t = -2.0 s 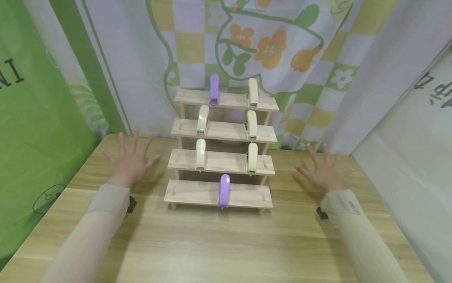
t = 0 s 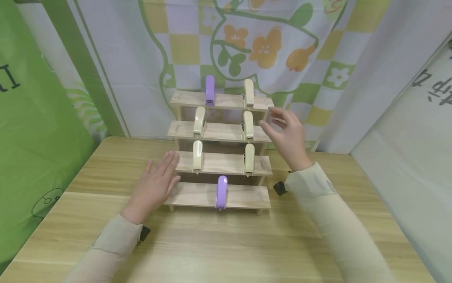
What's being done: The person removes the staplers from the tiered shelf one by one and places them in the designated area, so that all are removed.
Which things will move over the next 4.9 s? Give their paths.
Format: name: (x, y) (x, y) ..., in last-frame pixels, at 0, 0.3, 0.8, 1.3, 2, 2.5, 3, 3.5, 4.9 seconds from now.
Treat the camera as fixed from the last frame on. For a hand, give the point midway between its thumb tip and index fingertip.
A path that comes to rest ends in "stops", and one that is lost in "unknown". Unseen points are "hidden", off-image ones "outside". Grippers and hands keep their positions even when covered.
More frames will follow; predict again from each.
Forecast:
cream stapler: (249, 93) (249, 93) (249, 93) (249, 92) (254, 95) (269, 101) (287, 112) (303, 127) (314, 154)
right hand: (266, 116) (260, 105) (254, 98) (251, 97) (256, 100) (270, 107) (289, 118) (303, 131) (316, 157)

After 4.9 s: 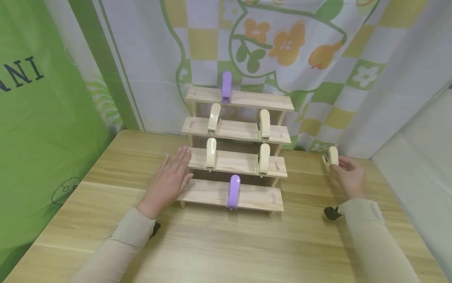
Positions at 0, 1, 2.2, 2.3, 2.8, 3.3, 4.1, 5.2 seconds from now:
cream stapler: (332, 157) (333, 165) stops
right hand: (334, 160) (336, 168) (341, 155) (337, 152) (313, 137) (290, 117) (251, 94) (229, 92)

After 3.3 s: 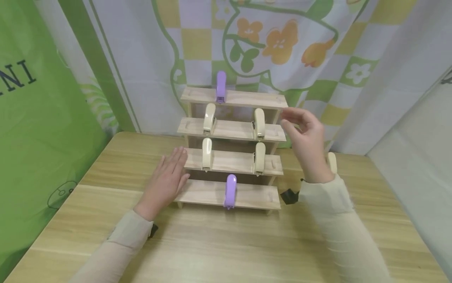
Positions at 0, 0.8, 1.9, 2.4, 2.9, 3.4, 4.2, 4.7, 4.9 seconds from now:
purple stapler: (221, 86) (221, 86) (221, 85) (221, 85) (223, 86) (234, 82) (266, 98) (294, 113) (305, 117)
right hand: (284, 116) (245, 94) (224, 92) (224, 92) (226, 93) (236, 91) (267, 107) (294, 121) (304, 126)

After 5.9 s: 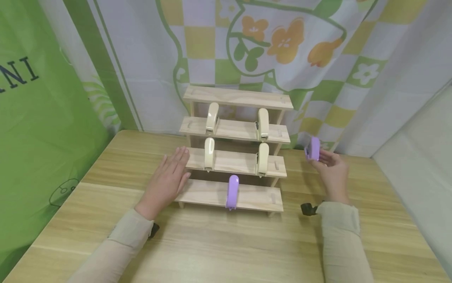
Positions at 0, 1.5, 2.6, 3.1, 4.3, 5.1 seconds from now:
purple stapler: (314, 149) (312, 162) (312, 163) stops
right hand: (316, 154) (314, 167) (317, 164) (312, 151) (274, 132) (268, 127)

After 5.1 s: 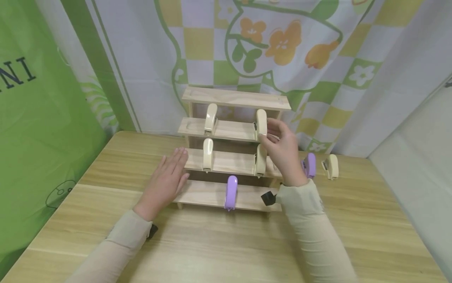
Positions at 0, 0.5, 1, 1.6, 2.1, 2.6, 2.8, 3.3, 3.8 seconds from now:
cream stapler: (261, 123) (261, 123) (261, 123) (270, 124) (291, 133) (308, 147) (315, 151) (333, 165) (342, 176)
right hand: (266, 128) (266, 127) (265, 127) (273, 129) (294, 137) (311, 150) (318, 154) (334, 166) (342, 176)

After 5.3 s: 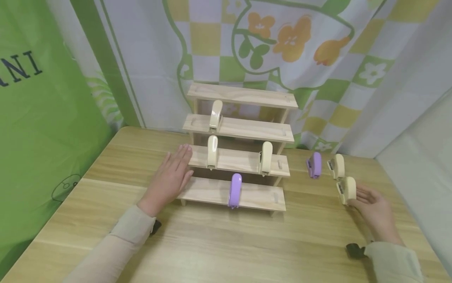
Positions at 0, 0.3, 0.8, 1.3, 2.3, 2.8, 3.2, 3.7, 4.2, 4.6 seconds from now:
right hand: (349, 191) (349, 191) (356, 178) (332, 163) (262, 140) (233, 127) (222, 125) (221, 122) stops

